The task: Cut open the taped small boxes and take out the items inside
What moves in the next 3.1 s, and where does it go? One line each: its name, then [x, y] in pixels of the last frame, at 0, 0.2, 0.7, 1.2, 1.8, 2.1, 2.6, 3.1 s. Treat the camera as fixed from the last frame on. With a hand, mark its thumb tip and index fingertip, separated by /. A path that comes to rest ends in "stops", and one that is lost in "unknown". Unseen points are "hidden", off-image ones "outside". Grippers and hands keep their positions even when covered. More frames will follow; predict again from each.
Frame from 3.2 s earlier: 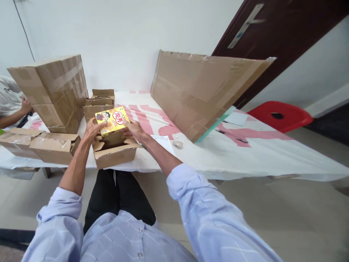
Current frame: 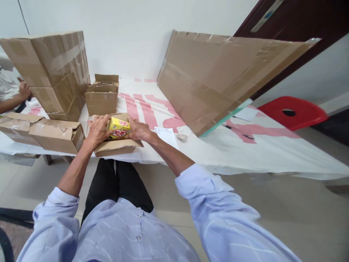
left hand: [111, 132]/[111, 122] [109, 129]/[108, 122] [109, 131]/[114, 122] [106, 133]/[109, 127] [103, 140]/[100, 127] [101, 139]/[100, 128] [97, 136]/[97, 130] [94, 139]/[86, 130]
right hand: [123, 138]/[127, 123] [126, 135]/[127, 123] [122, 138]/[126, 124] [124, 138]/[126, 124] [121, 141]/[126, 122] [122, 139]/[125, 120] [133, 125]/[128, 126] [145, 128]/[143, 130]

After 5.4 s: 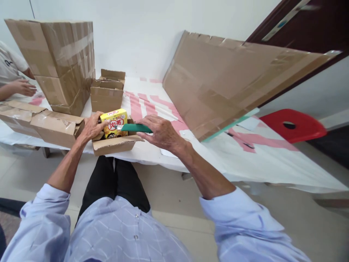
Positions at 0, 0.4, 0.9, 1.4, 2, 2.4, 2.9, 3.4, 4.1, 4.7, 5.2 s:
yellow snack box: hidden [115, 124] [117, 126] [118, 126] [120, 129] [121, 123] [129, 117] [127, 117] [124, 114] [123, 112] [63, 133]
green utility knife: [134, 128] [132, 130] [125, 134] [127, 134] [150, 118] [153, 140] [154, 143] [155, 146] stops
right hand: [138, 133]/[134, 127] [136, 133]/[132, 128] [127, 136]/[127, 134] [131, 137]/[129, 134] [152, 120]/[151, 116] [152, 140]/[152, 140] [126, 113]/[126, 104] [128, 112]/[128, 104] [148, 118]/[145, 119] [127, 125]/[128, 114] [121, 138]/[123, 140]

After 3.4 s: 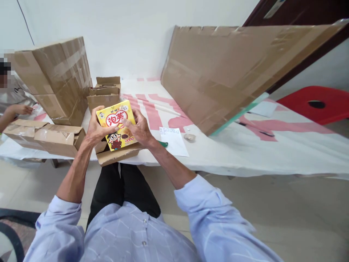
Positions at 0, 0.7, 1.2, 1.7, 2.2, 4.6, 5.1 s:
yellow snack box: [117, 126] [112, 124] [109, 123] [56, 148] [38, 240] hidden hidden
open small cardboard box with notched flaps: [118, 151] [118, 151] [118, 151] [115, 141] [118, 142] [129, 136] [129, 136]
left hand: [119, 131]/[104, 110] [109, 125]/[96, 107] [107, 131]/[96, 113] [51, 162]/[33, 149] [33, 238]/[32, 230] unknown
right hand: [121, 119]/[122, 110] [144, 122]/[142, 122] [121, 131]/[123, 120] [121, 144]/[123, 145] [129, 135]/[128, 131] unknown

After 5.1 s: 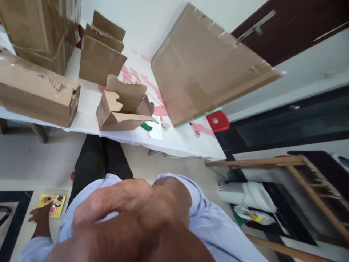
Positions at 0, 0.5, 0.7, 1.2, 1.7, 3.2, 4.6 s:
yellow snack box: hidden [52, 204] [46, 179] [95, 166] [104, 178] [147, 63] [133, 56]
open small cardboard box with notched flaps: [124, 107] [124, 107] [124, 107] [124, 107] [124, 107] [136, 119] [122, 89]

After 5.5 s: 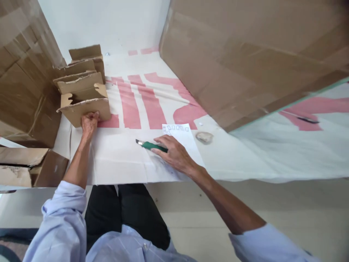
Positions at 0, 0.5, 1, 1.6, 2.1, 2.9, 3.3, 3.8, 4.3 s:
green utility knife: [152, 146] [146, 144] [133, 147] [141, 153] stops
taped small cardboard box: [33, 168] [33, 168] [33, 168] [34, 170] [72, 162] [108, 161] [106, 170] [108, 171] [109, 173]
left hand: [98, 112]/[99, 119] [103, 119]/[99, 112] [19, 190]/outside [49, 184]/[35, 176] [38, 186]/[31, 158] [93, 209]/[71, 171] [99, 209]/[72, 176] [111, 204]/[84, 177] [112, 205]/[86, 178]
right hand: [152, 148]/[152, 143] [151, 150]/[148, 145] [135, 153]/[133, 149] [111, 168]/[107, 160] [112, 167]/[113, 158] [136, 157]/[134, 151] [138, 156]/[140, 154] [85, 206]/[83, 199] [90, 201]/[87, 193]

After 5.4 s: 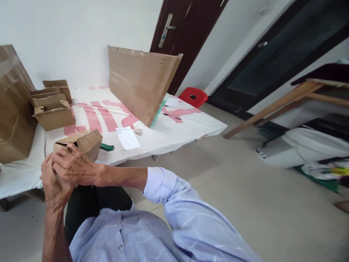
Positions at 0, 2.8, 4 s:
taped small cardboard box: [80, 148] [69, 156] [71, 164]
left hand: [71, 171]/[59, 156] [59, 177]/[38, 158] [53, 192]/[39, 173]
right hand: [54, 167]/[54, 169] [128, 135]/[127, 136] [94, 154]/[93, 151]

